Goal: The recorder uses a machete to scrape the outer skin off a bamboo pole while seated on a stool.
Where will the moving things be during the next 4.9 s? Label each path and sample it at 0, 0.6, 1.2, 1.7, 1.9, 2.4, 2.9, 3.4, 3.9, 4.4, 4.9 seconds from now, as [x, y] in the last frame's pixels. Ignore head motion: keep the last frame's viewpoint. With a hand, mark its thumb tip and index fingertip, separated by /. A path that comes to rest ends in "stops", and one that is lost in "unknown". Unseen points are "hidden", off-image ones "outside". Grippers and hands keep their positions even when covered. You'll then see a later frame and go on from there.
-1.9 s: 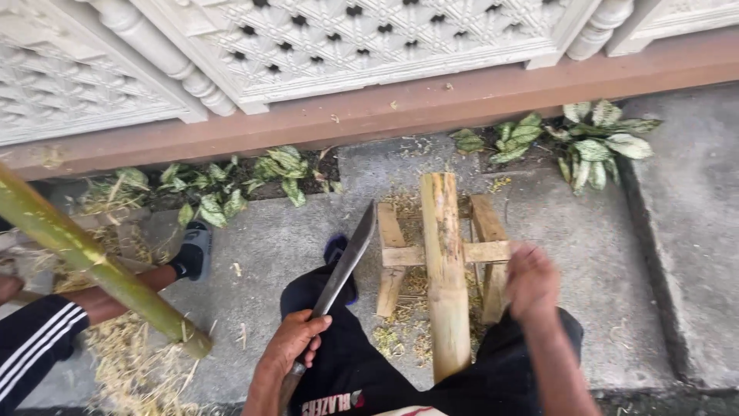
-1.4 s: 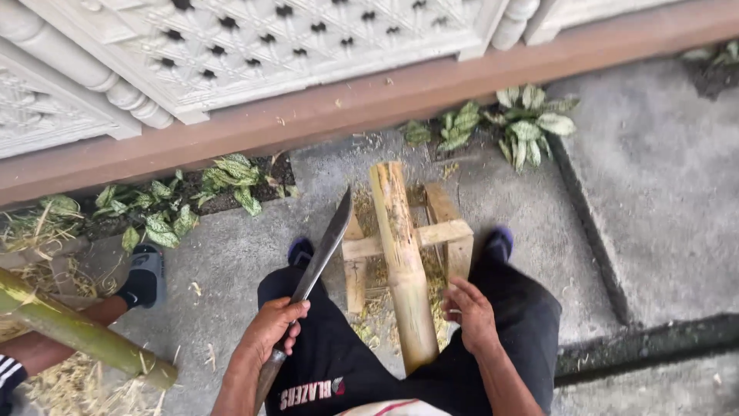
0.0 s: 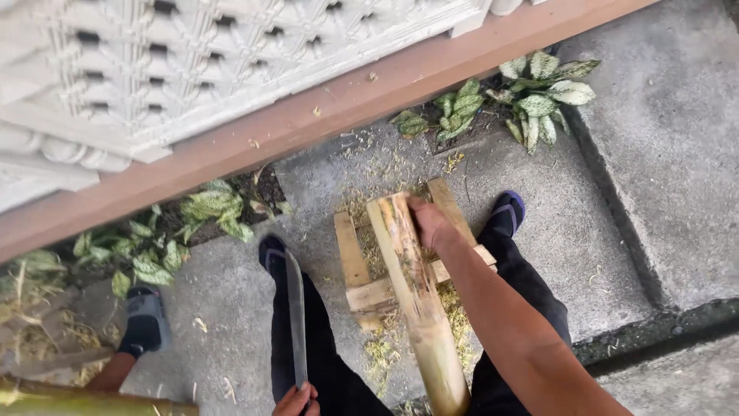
machete with wooden handle: [299, 352] [307, 351] [330, 224] [335, 204] [335, 204] [336, 205] [358, 266] [375, 332] [351, 272] [327, 202] [354, 280]
left hand: [303, 380]/[312, 390] [312, 372]/[319, 383] [332, 231]/[323, 247] [340, 203]/[325, 217] [342, 203]/[326, 217] [345, 204]/[331, 216] [369, 266]/[351, 276] [385, 331]/[367, 336] [357, 271]/[344, 286] [339, 200]/[323, 214] [367, 281]/[349, 294]
right hand: [407, 192]/[395, 206] [450, 219]/[451, 223] [396, 176]/[395, 150] [403, 173]/[404, 140] [402, 176]/[409, 145] [400, 180]/[419, 148] [424, 236]/[441, 205] [442, 298]/[457, 267] [413, 240]/[423, 209] [391, 179]/[412, 152] [421, 256]/[438, 230]

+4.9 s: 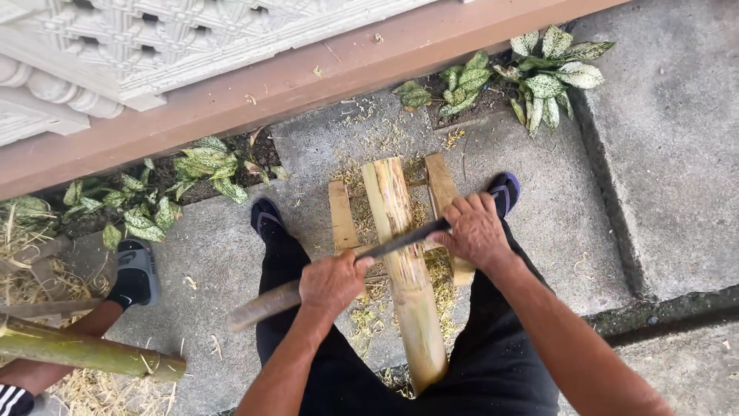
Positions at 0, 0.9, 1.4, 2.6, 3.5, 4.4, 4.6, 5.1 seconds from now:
machete with wooden handle: [358, 258] [349, 220] [348, 217] [349, 205] [371, 267] [370, 267] [365, 240] [380, 300]
left hand: [371, 260]/[351, 271] [359, 221]/[342, 237] [363, 219]/[341, 227] [365, 205]/[343, 218] [382, 272]/[366, 277] [382, 265]/[363, 277] [380, 240]/[358, 250] [389, 280]/[367, 281]
right hand: [428, 241]/[447, 216] [420, 201]/[440, 178] [419, 195]/[437, 171] [418, 183]/[438, 160] [443, 254]/[458, 231] [440, 247]/[456, 220] [436, 220]/[457, 197] [451, 272]/[470, 245]

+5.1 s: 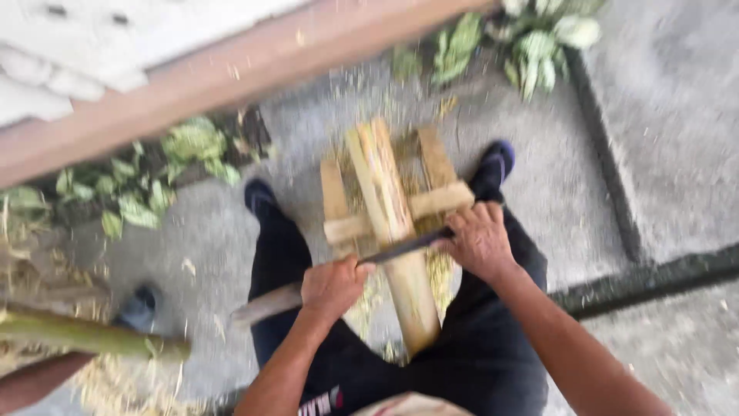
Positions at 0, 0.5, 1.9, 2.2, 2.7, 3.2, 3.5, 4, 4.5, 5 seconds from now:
machete with wooden handle: [361, 263] [360, 238] [358, 249] [346, 236] [335, 242] [326, 152] [325, 135] [330, 158] [343, 245] [320, 167]
left hand: [370, 244]/[349, 246] [366, 245]/[349, 251] [366, 259]/[351, 266] [362, 256]/[343, 262] [345, 242]/[329, 250] [336, 153]/[320, 171] [336, 132]/[321, 146] [340, 158]/[322, 168] [352, 253]/[334, 261] [330, 168]/[315, 184]
right hand: [432, 235]/[452, 208] [430, 228]/[448, 202] [428, 239]/[447, 217] [417, 235]/[440, 215] [399, 235]/[425, 211] [394, 135]/[421, 114] [393, 117]/[418, 88] [395, 141]/[426, 121] [407, 233]/[423, 205] [383, 148]/[402, 120]

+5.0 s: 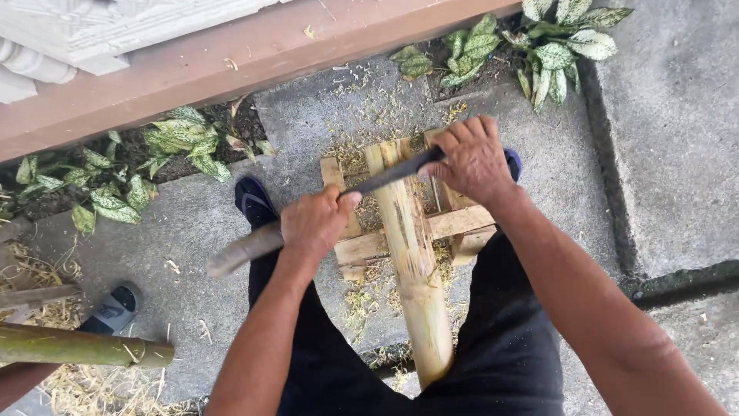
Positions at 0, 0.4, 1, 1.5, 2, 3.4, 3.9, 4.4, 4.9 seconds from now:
machete with wooden handle: [346, 194] [336, 161] [354, 236] [343, 199] [355, 245] [365, 268] [341, 182] [338, 187] [339, 203]
left hand: [359, 196]/[339, 211] [351, 160]/[328, 169] [362, 234]/[341, 243] [349, 194]/[328, 202] [360, 243]/[340, 254] [372, 267]/[349, 275] [349, 185]/[332, 196] [351, 178]/[332, 184] [352, 206]/[330, 216]
right hand: [419, 176]/[438, 143] [411, 141]/[431, 110] [426, 212]/[444, 183] [415, 173]/[431, 145] [425, 225]/[439, 198] [434, 249]/[448, 217] [411, 161]/[429, 134] [415, 159]/[435, 131] [411, 181]/[431, 157]

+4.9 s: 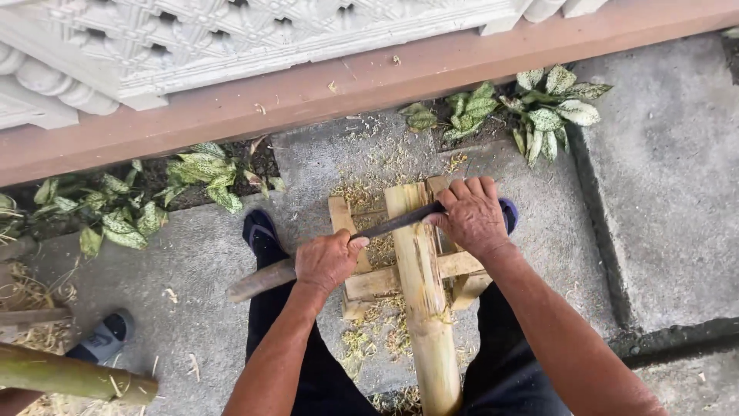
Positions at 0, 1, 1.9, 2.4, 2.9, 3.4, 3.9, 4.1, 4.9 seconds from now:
machete with wooden handle: [356, 237] [354, 201] [361, 204] [357, 201] [356, 199] [362, 207] [360, 219] [365, 216] [363, 208]
left hand: [368, 240]/[345, 249] [370, 204]/[345, 215] [369, 205]/[346, 213] [372, 206]/[349, 221] [372, 213]/[351, 229] [374, 217]/[352, 231] [374, 227]/[355, 239] [381, 220]/[356, 237] [376, 215]/[353, 227]
right hand: [425, 220]/[444, 199] [432, 195]/[447, 171] [434, 190]/[449, 171] [436, 193]/[456, 180] [438, 198]/[456, 178] [440, 199]/[451, 177] [441, 212]/[458, 195] [441, 206]/[462, 191] [440, 200]/[457, 182]

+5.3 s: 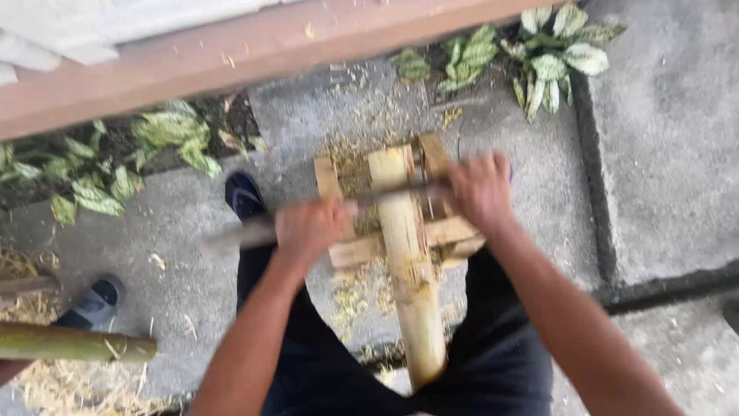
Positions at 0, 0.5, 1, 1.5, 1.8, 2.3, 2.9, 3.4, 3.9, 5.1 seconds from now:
machete with wooden handle: [344, 206] [353, 220] [363, 262] [371, 295] [365, 252] [366, 271] [358, 284] [362, 289] [360, 267] [352, 283]
left hand: [357, 215]/[335, 224] [365, 229]/[338, 242] [375, 265]/[350, 274] [384, 297]/[359, 303] [368, 255]/[346, 262] [365, 276]/[349, 280] [366, 281]/[343, 287] [370, 287]/[351, 290] [372, 274]/[352, 282] [362, 288]/[339, 294]
right hand: [433, 200]/[445, 180] [438, 208]/[452, 188] [446, 249]/[458, 225] [455, 282]/[468, 259] [443, 229]/[452, 211] [445, 254]/[455, 233] [437, 265]/[447, 241] [443, 274]/[453, 247] [442, 262]/[455, 234] [436, 276]/[447, 251]

